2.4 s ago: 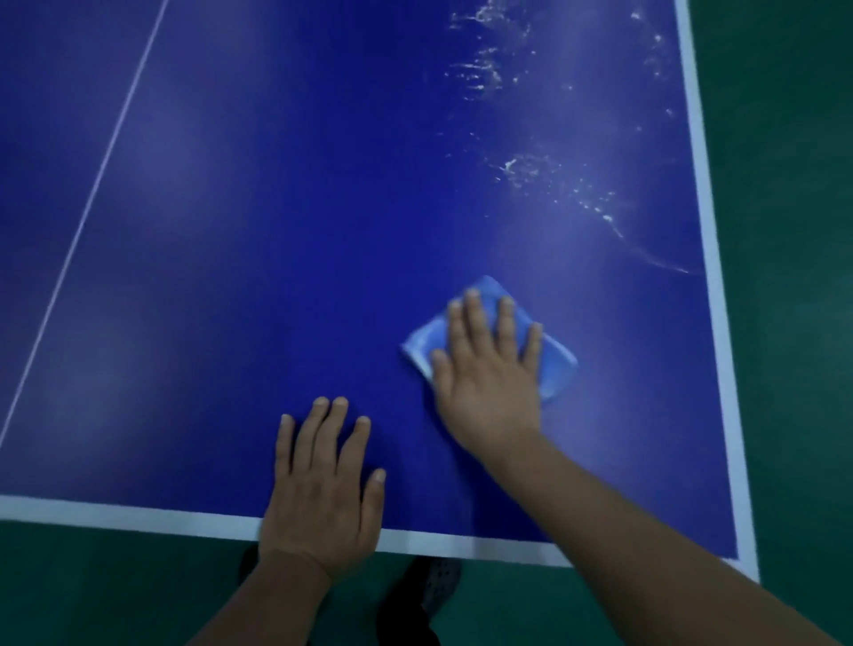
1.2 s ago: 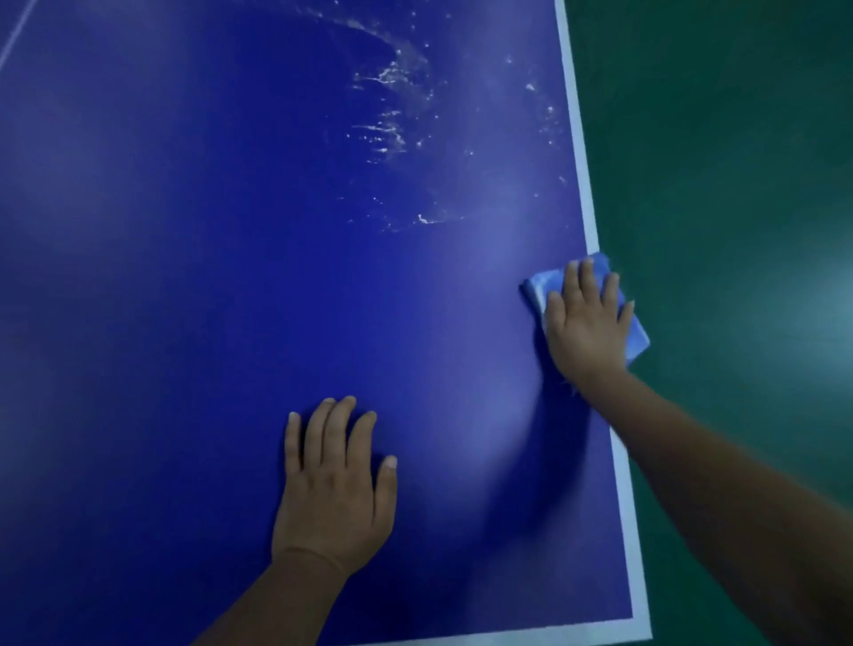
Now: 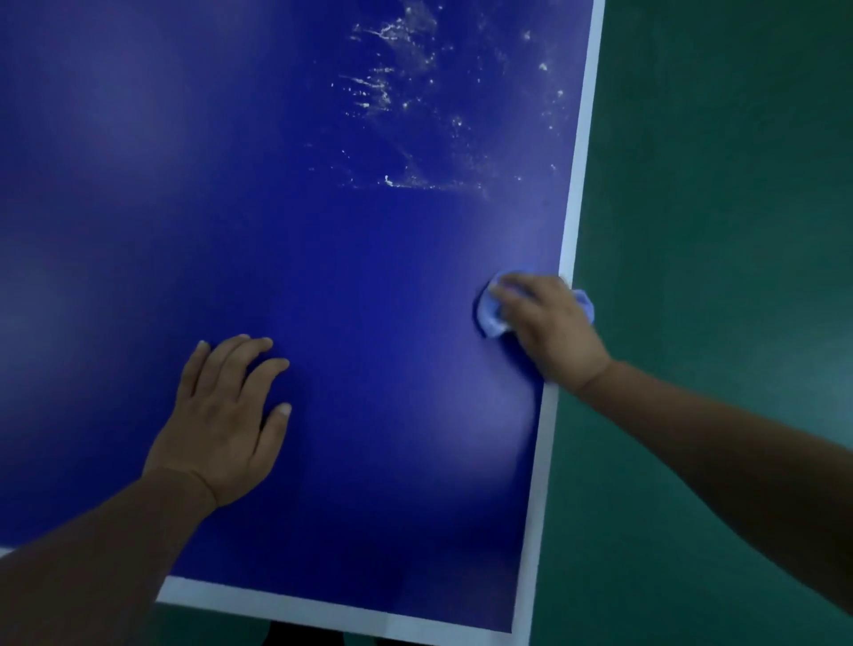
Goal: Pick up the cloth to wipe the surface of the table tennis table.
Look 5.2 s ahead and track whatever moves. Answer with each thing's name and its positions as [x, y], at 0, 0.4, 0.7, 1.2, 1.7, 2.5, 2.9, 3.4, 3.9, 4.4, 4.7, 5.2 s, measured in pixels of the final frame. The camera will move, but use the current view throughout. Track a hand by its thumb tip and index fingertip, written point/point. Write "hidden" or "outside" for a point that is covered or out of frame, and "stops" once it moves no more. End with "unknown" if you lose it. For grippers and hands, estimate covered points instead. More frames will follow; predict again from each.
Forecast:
light blue cloth: [530, 306] [522, 364] [520, 276] [520, 322] [479, 363] [468, 576] [514, 353] [531, 243] [507, 194] [500, 209] [533, 175] [256, 200]
left hand: [282, 404]/[273, 370] [284, 405]/[274, 369] [281, 405]/[273, 368] [279, 406]/[275, 367] [275, 404]/[272, 365] [278, 399]/[272, 361] [279, 402]/[254, 362] [319, 383]/[259, 376] [314, 382]/[256, 374] [320, 379]/[255, 377] [314, 381]/[249, 384] [303, 386]/[249, 386]
right hand: [525, 294]/[510, 283] [519, 364]/[495, 350] [508, 278]/[494, 249] [506, 324]/[498, 296] [466, 369]/[460, 334] [438, 603]/[413, 563] [493, 364]/[480, 328] [511, 246]/[498, 214] [503, 196]/[485, 177] [501, 213]/[474, 200] [518, 178]/[507, 158] [262, 224]/[233, 221]

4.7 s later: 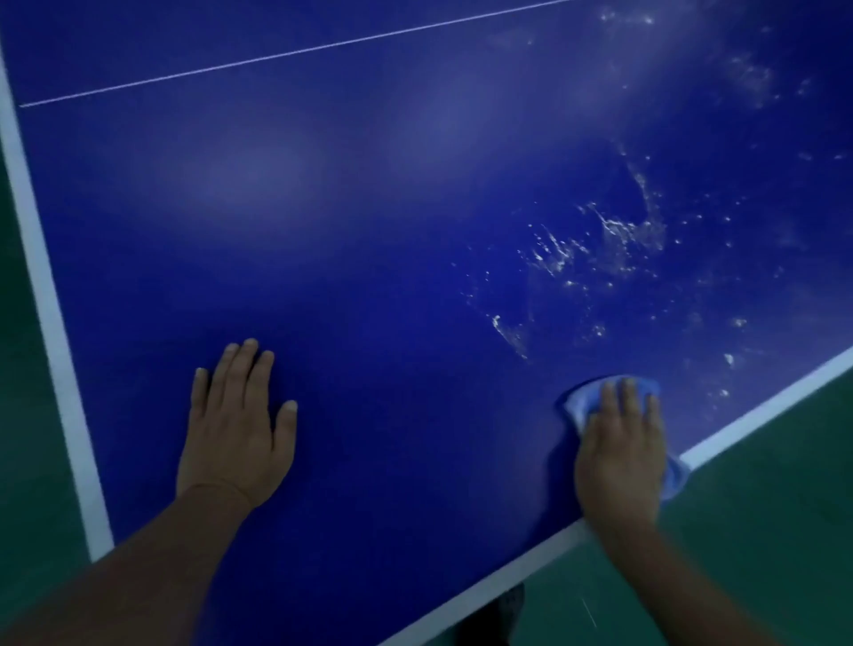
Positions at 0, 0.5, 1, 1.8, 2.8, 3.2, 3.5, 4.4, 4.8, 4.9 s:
light blue cloth: [622, 434] [401, 252] [427, 233] [503, 209] [407, 237] [446, 410] [482, 247] [602, 454] [575, 431] [610, 333]
left hand: [288, 401]/[260, 355] [279, 395]/[260, 356] [284, 400]/[266, 361] [285, 399]/[263, 357] [276, 397]/[249, 356] [276, 397]/[251, 357] [299, 423]/[260, 384] [451, 531]/[404, 492] stops
right hand: [603, 423]/[617, 397] [386, 269]/[376, 250] [412, 255]/[396, 235] [483, 218]/[471, 190] [396, 263]/[374, 248] [455, 441]/[415, 439] [463, 267]/[441, 245] [594, 491]/[553, 478] [566, 458]/[529, 433] [591, 357]/[567, 328]

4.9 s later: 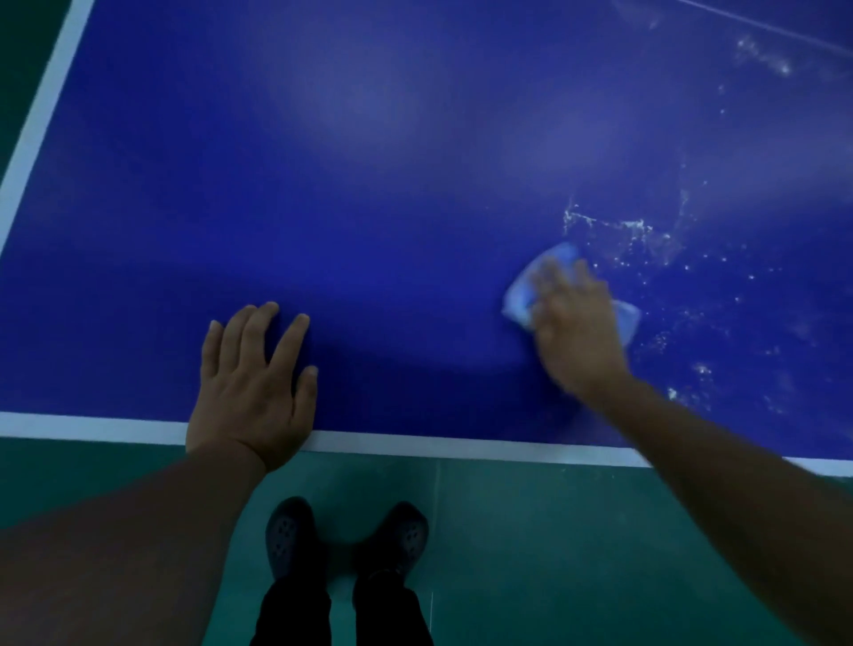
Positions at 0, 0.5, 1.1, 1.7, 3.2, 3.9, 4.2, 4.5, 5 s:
light blue cloth: [566, 302] [403, 220] [502, 183] [630, 182] [495, 274] [479, 411] [468, 394] [514, 288] [515, 292]
right hand: [536, 314]/[531, 282] [367, 224]/[366, 189] [475, 188]/[474, 158] [599, 164]/[619, 139] [470, 310]/[449, 275] [438, 441]/[434, 393] [461, 341]/[448, 345] [524, 208]/[531, 200] [482, 254]/[516, 219]

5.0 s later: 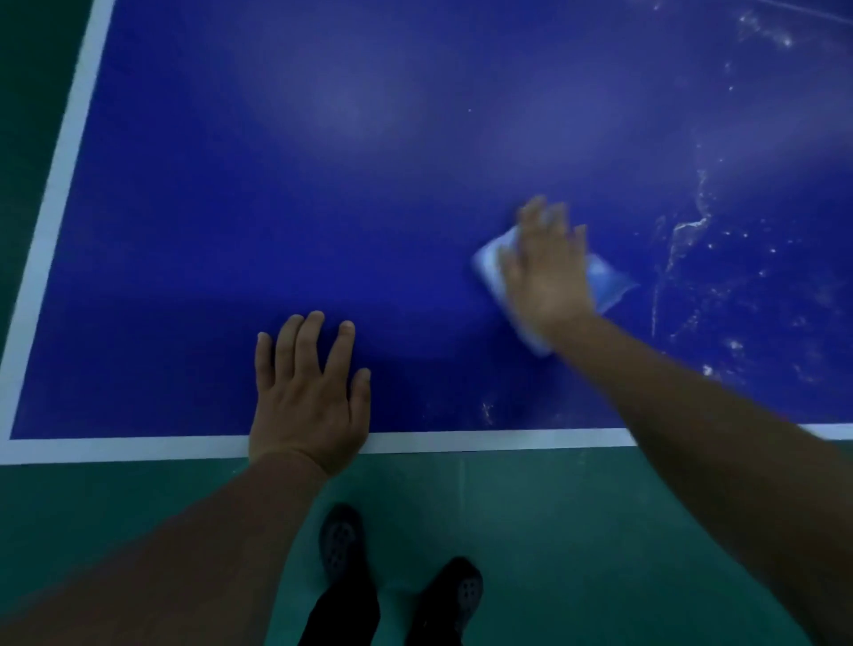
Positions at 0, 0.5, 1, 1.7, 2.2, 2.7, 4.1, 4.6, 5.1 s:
light blue cloth: [546, 282] [479, 287] [591, 352] [551, 290] [584, 197] [558, 103] [643, 127] [671, 188] [700, 221]
left hand: [360, 370]/[338, 327] [351, 371]/[337, 325] [298, 398]/[290, 352] [407, 245]/[376, 197] [413, 228]/[373, 199] [407, 232]/[372, 206] [414, 232]/[371, 202] [457, 242]/[416, 206] [546, 314]/[527, 284]
right hand: [513, 248]/[543, 211] [441, 258]/[467, 220] [562, 311]/[594, 285] [510, 283]/[511, 248] [544, 193]/[539, 166] [525, 99]/[528, 63] [609, 115]/[617, 88] [634, 188]/[633, 158] [668, 206]/[671, 180]

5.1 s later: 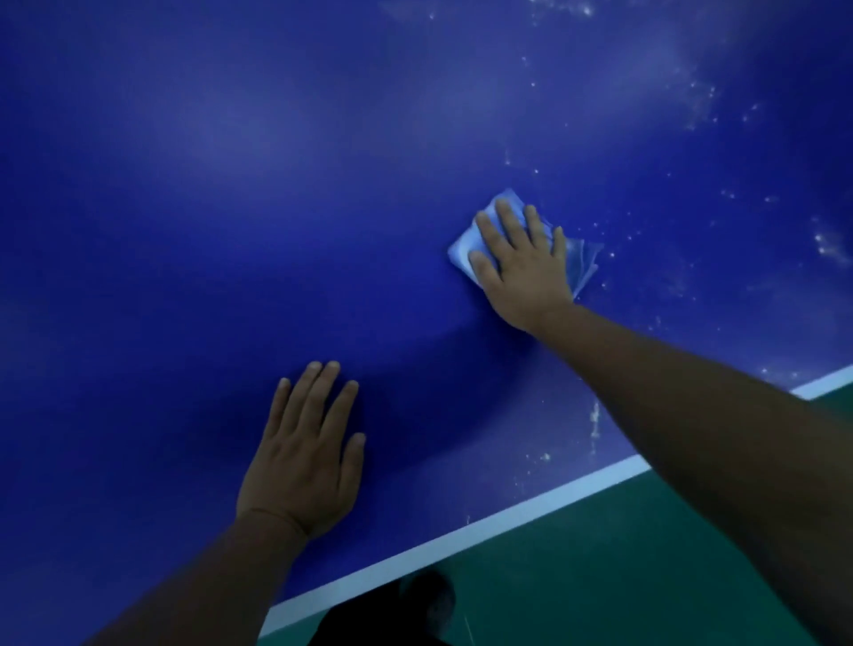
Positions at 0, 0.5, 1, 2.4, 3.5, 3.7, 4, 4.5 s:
light blue cloth: [520, 253] [521, 329] [498, 366] [711, 514] [392, 531] [538, 455] [383, 435] [459, 356]
left hand: [360, 430]/[347, 386] [358, 432]/[345, 385] [353, 430]/[344, 381] [357, 434]/[343, 381] [248, 480]/[262, 434] [248, 482]/[261, 430] [249, 478]/[259, 433] [315, 354]/[315, 333]
right hand: [477, 251]/[483, 212] [477, 323]/[491, 281] [446, 356]/[473, 316] [678, 517]/[693, 476] [353, 553]/[338, 510] [509, 427]/[515, 389] [340, 448]/[334, 405] [421, 373]/[409, 336]

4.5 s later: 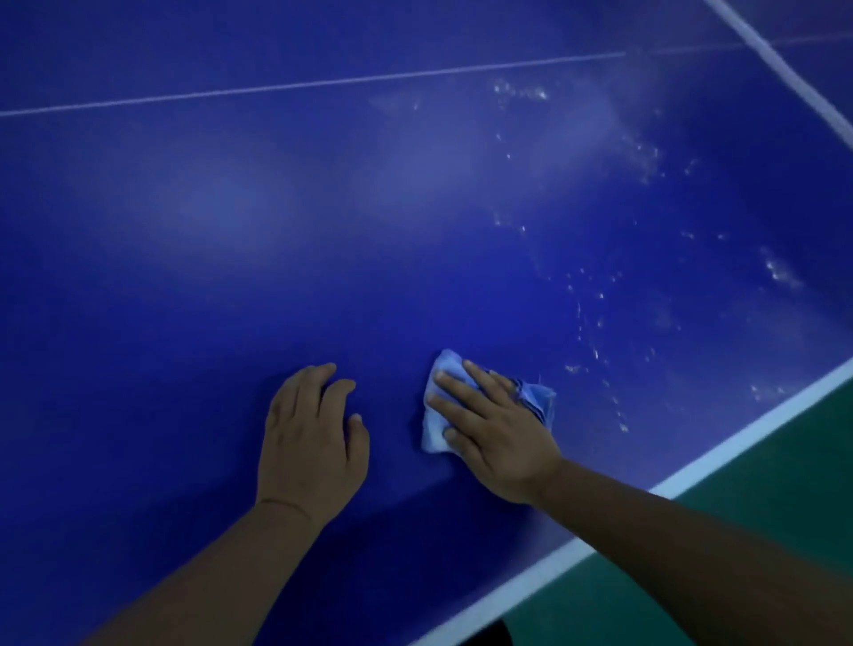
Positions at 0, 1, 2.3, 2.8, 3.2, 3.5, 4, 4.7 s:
light blue cloth: [482, 406] [458, 195] [481, 98] [459, 116] [507, 98] [429, 107] [515, 174] [532, 191]
left hand: [349, 418]/[342, 397] [347, 250]/[314, 238] [344, 250]/[315, 239] [344, 250]/[315, 243] [345, 249]/[314, 242] [346, 251]/[313, 248] [346, 249]/[314, 245] [358, 249]/[317, 235]
right hand: [448, 427]/[431, 391] [438, 214]/[415, 201] [453, 78]/[469, 70] [433, 96]/[441, 78] [478, 75]/[498, 67] [404, 102]/[403, 80] [503, 199]/[479, 186] [502, 205]/[485, 182]

